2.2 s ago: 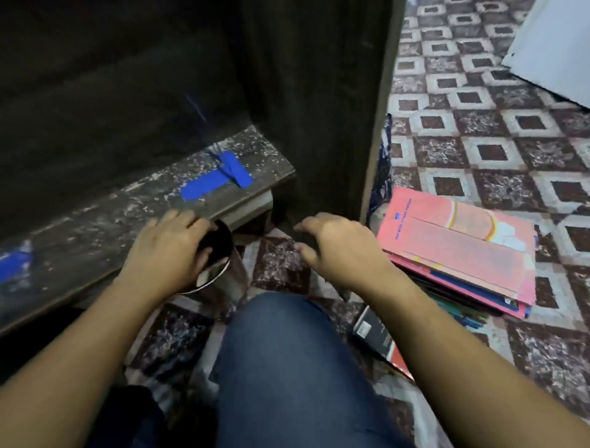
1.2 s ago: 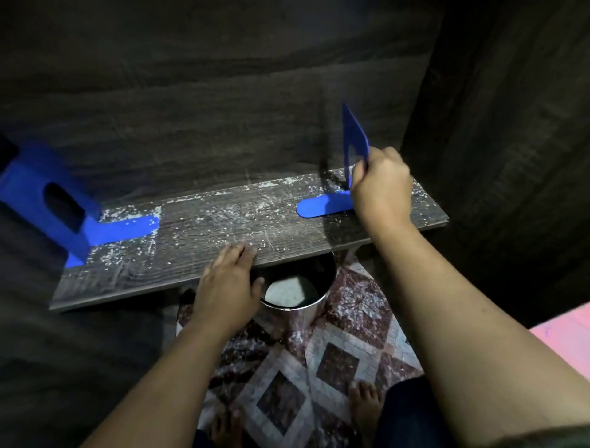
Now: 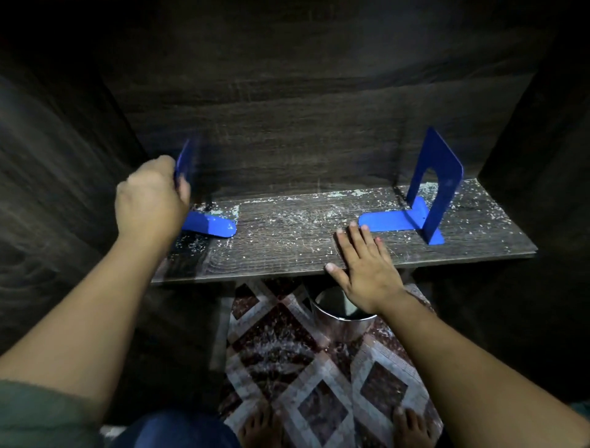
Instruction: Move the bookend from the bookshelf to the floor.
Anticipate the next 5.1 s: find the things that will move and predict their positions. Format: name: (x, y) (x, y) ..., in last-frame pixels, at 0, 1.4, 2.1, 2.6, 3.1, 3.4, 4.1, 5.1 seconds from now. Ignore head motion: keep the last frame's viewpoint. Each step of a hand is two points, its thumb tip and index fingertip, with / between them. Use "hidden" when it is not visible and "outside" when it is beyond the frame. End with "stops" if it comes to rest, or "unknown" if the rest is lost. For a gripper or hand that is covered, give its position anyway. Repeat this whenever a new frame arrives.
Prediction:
blue metal bookend: (433, 188) (440, 179) (447, 179) (447, 171) (449, 176) (446, 184) (534, 325) (422, 322)
blue metal bookend: (187, 185) (368, 180) (377, 181) (410, 177) (434, 189) (434, 194) (515, 335) (414, 327)
left hand: (177, 174)/(167, 178) (371, 190)/(362, 193) (376, 208)/(368, 201) (410, 218)/(403, 177) (348, 272)/(341, 242) (352, 273)/(353, 238) (402, 273)/(396, 239) (417, 265)/(411, 225)
right hand: (328, 263)/(341, 225) (456, 193)/(468, 151) (458, 185)/(467, 148) (462, 176)/(453, 168) (460, 169)/(456, 174) (458, 183)/(457, 187) (545, 327)/(541, 312) (428, 327)/(429, 330)

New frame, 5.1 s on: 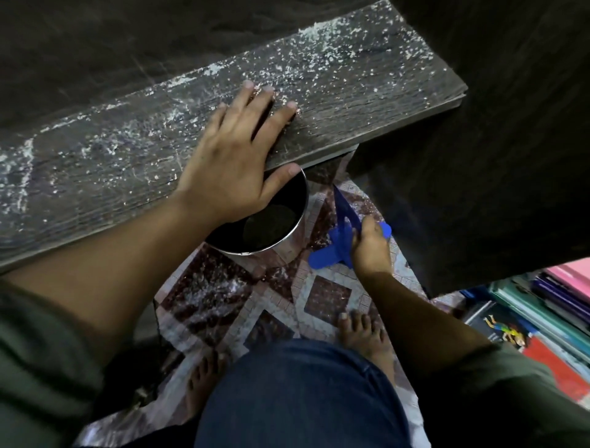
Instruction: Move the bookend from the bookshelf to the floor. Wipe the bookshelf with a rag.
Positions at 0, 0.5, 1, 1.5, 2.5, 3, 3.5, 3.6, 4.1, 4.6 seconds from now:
blue metal bookend: (348, 226) (353, 233) (353, 244) stops
blue metal bookend: (340, 235) (344, 238) (342, 253) stops
light blue rag: hidden hidden hidden hidden hidden (313, 10) (286, 42) (287, 44) (316, 7) (346, 36)
wood-patterned trash bin: (263, 226) (263, 226) (263, 226) (263, 226) (263, 226) (263, 226) (255, 225) (254, 224) (265, 277) (276, 255)
left hand: (299, 160)/(284, 99) (296, 160)/(283, 103) (261, 165)/(241, 81) unknown
right hand: (356, 229)/(357, 233) (359, 250)/(362, 253) (338, 154)/(349, 123) unknown

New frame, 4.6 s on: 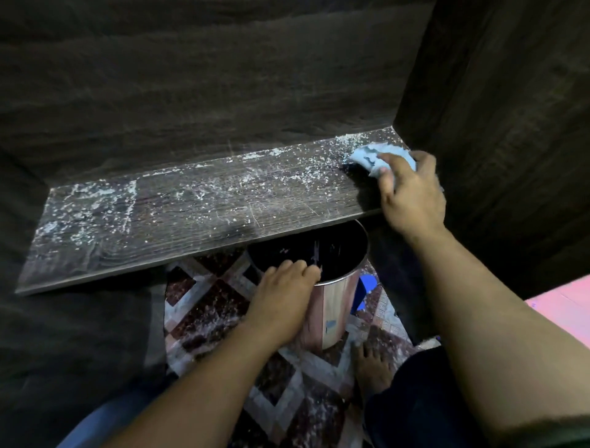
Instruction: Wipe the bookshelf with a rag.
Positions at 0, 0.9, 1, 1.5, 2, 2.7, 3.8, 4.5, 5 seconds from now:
light blue rag: (380, 158) (389, 172) (359, 181) (367, 177) (351, 185) (315, 199) (329, 173) (313, 196) (303, 167)
wood-patterned trash bin: (318, 285) (319, 287) (320, 286) (320, 288) (318, 291) (301, 300) (298, 295) (293, 294) (285, 294)
left hand: (303, 282)/(316, 272) (290, 313)/(305, 293) (289, 315)/(305, 292) (291, 314)/(305, 292) (290, 309)/(304, 292) (275, 321)/(292, 303) (274, 318)/(291, 298) (281, 303)/(293, 293) (280, 310)/(293, 291)
right hand: (382, 167)/(386, 153) (384, 188)/(386, 169) (360, 195)/(355, 176) (364, 192)/(361, 175) (355, 204)/(343, 181) (330, 217)/(312, 204) (332, 194)/(325, 174) (330, 210)/(315, 203) (309, 179)/(303, 160)

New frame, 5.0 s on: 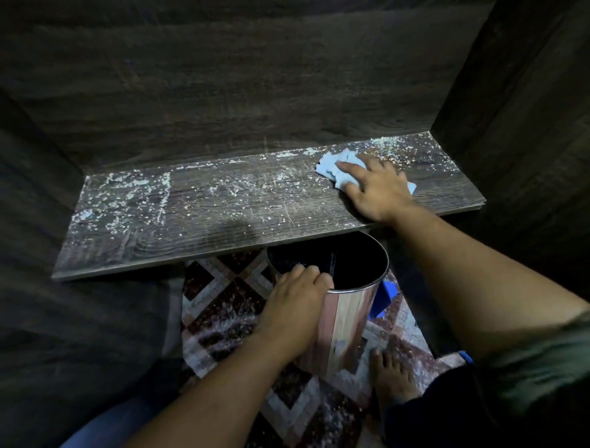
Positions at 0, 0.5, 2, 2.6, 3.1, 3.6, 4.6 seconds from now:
light blue rag: (341, 168) (349, 172) (351, 183) (334, 211) (377, 182) (345, 204) (438, 163)
wood-patterned trash bin: (336, 300) (331, 302) (324, 295) (332, 300) (338, 302) (323, 307) (364, 286)
left hand: (313, 314)/(327, 296) (306, 294)/(324, 282) (302, 293)/(316, 278) (311, 292)/(325, 280) (317, 298)/(332, 283) (295, 319)/(312, 301) (334, 306)/(350, 285)
right hand: (345, 181)/(339, 161) (369, 188)/(348, 172) (371, 187)/(351, 180) (358, 223)/(329, 215) (385, 201)/(373, 176) (369, 211)/(345, 204) (424, 178)/(436, 159)

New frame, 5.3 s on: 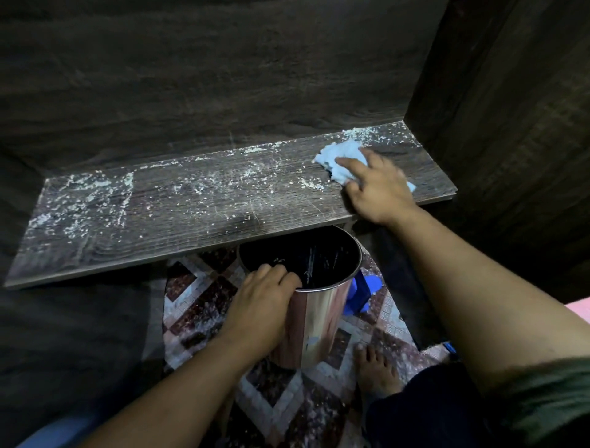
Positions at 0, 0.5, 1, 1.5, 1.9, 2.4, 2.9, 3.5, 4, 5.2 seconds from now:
light blue rag: (341, 161) (306, 200) (314, 204) (306, 190) (314, 115) (290, 146) (310, 168) (305, 178) (328, 192) (344, 169)
wood-patterned trash bin: (309, 296) (303, 298) (304, 298) (305, 293) (309, 287) (300, 294) (296, 295) (296, 299) (297, 301) (305, 293)
left hand: (280, 318)/(294, 295) (277, 307)/(291, 290) (276, 316)/(292, 295) (277, 316)/(292, 292) (283, 303)/(296, 282) (273, 302)/(288, 291) (272, 293)/(292, 273) (274, 287)/(291, 276) (274, 292)/(294, 281) (288, 285)/(301, 270)
right hand: (347, 180)/(339, 155) (320, 218)/(298, 205) (333, 208)/(310, 200) (323, 204)/(304, 193) (331, 149)/(319, 119) (297, 156)/(289, 139) (328, 179)/(312, 162) (319, 193)/(303, 174) (347, 210)/(325, 187) (353, 178)/(346, 162)

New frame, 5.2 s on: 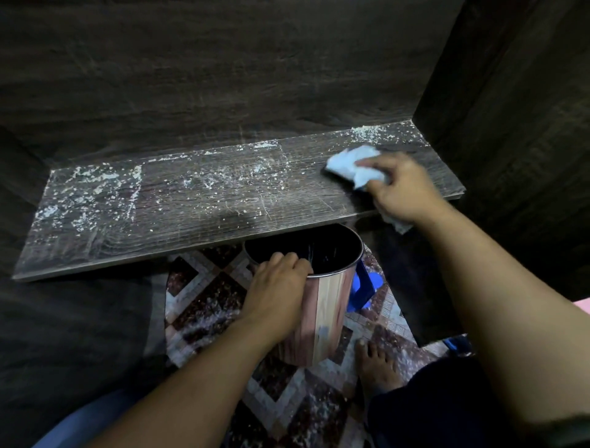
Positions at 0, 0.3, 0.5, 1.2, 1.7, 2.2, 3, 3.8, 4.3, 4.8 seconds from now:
light blue rag: (357, 166) (408, 158) (354, 177) (348, 161) (335, 163) (351, 147) (321, 212) (356, 134) (360, 150) (341, 157)
wood-patterned trash bin: (315, 289) (329, 281) (329, 275) (332, 276) (327, 280) (317, 285) (311, 298) (323, 279) stops
left hand: (299, 281)/(312, 267) (306, 278)/(320, 264) (303, 281)/(317, 264) (310, 284)/(322, 265) (305, 286)/(319, 268) (297, 290)/(308, 269) (290, 290)/(306, 279) (298, 274)/(313, 253) (304, 274)/(316, 252) (300, 283)/(315, 264)
right hand: (366, 176)/(358, 160) (395, 176)/(406, 154) (364, 195)/(354, 173) (356, 165)/(346, 153) (344, 174)/(336, 154) (350, 164)/(347, 145) (343, 221)/(315, 214) (351, 148)/(354, 126) (372, 170)/(361, 149) (353, 173)/(343, 151)

